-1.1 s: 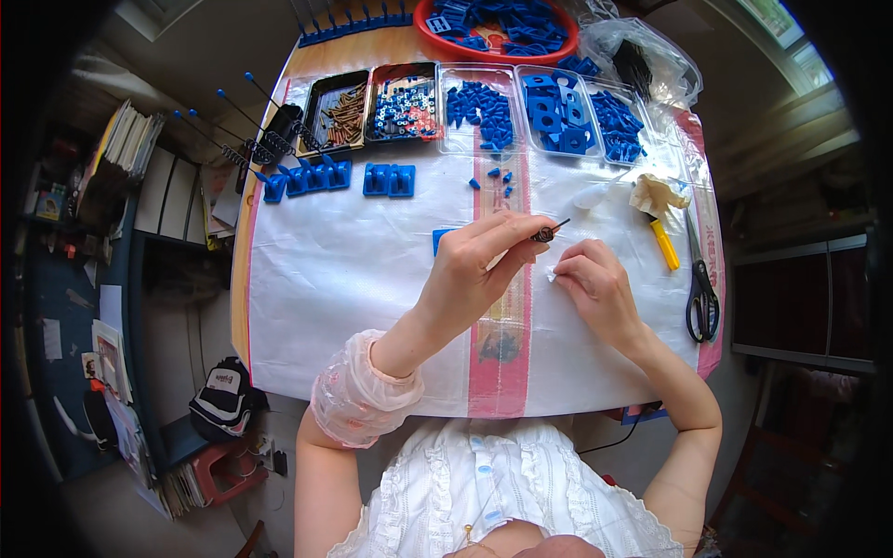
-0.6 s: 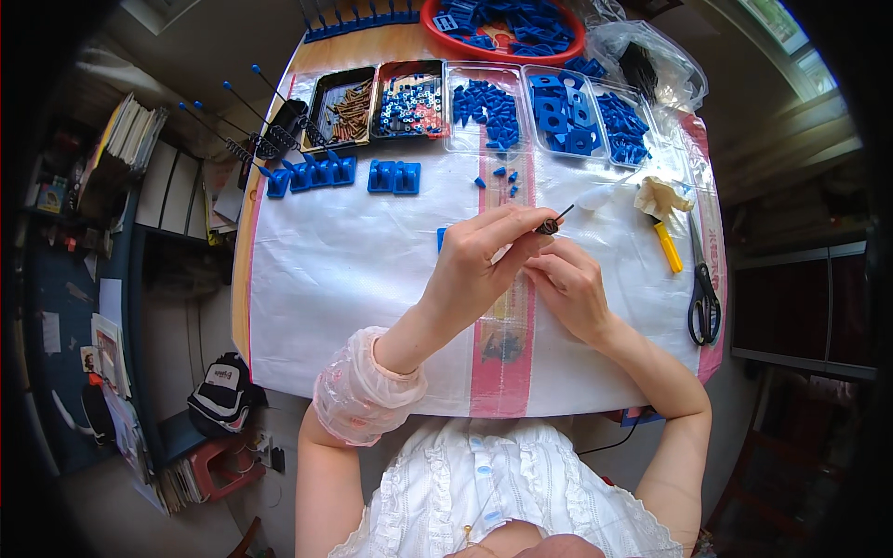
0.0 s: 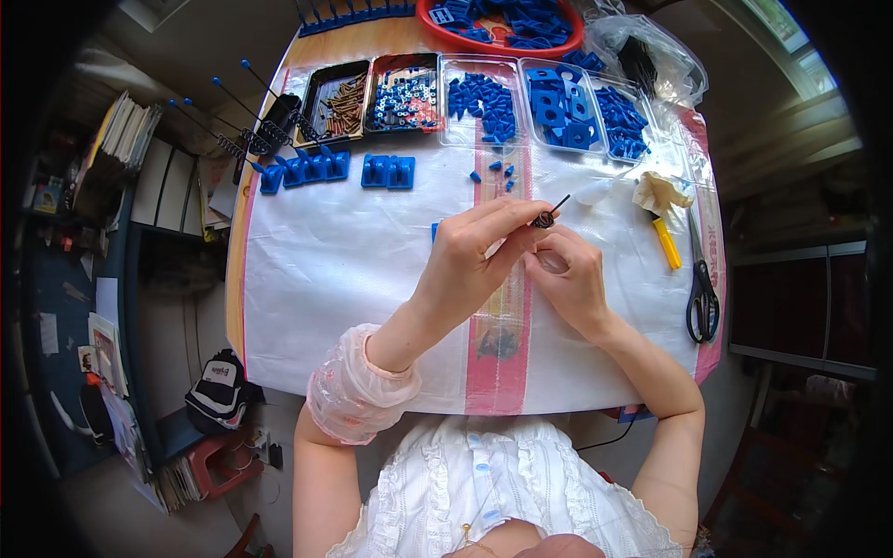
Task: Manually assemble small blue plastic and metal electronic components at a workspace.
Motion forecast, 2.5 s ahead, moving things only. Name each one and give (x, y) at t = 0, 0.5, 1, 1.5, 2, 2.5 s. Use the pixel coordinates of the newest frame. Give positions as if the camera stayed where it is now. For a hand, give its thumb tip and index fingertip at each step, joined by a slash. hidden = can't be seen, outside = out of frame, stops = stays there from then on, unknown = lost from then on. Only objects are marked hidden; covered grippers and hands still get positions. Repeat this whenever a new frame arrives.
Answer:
right hand: (532, 254)/(533, 245) (532, 248)/(533, 239) (545, 234)/(548, 225) (529, 248)/(529, 238) stops

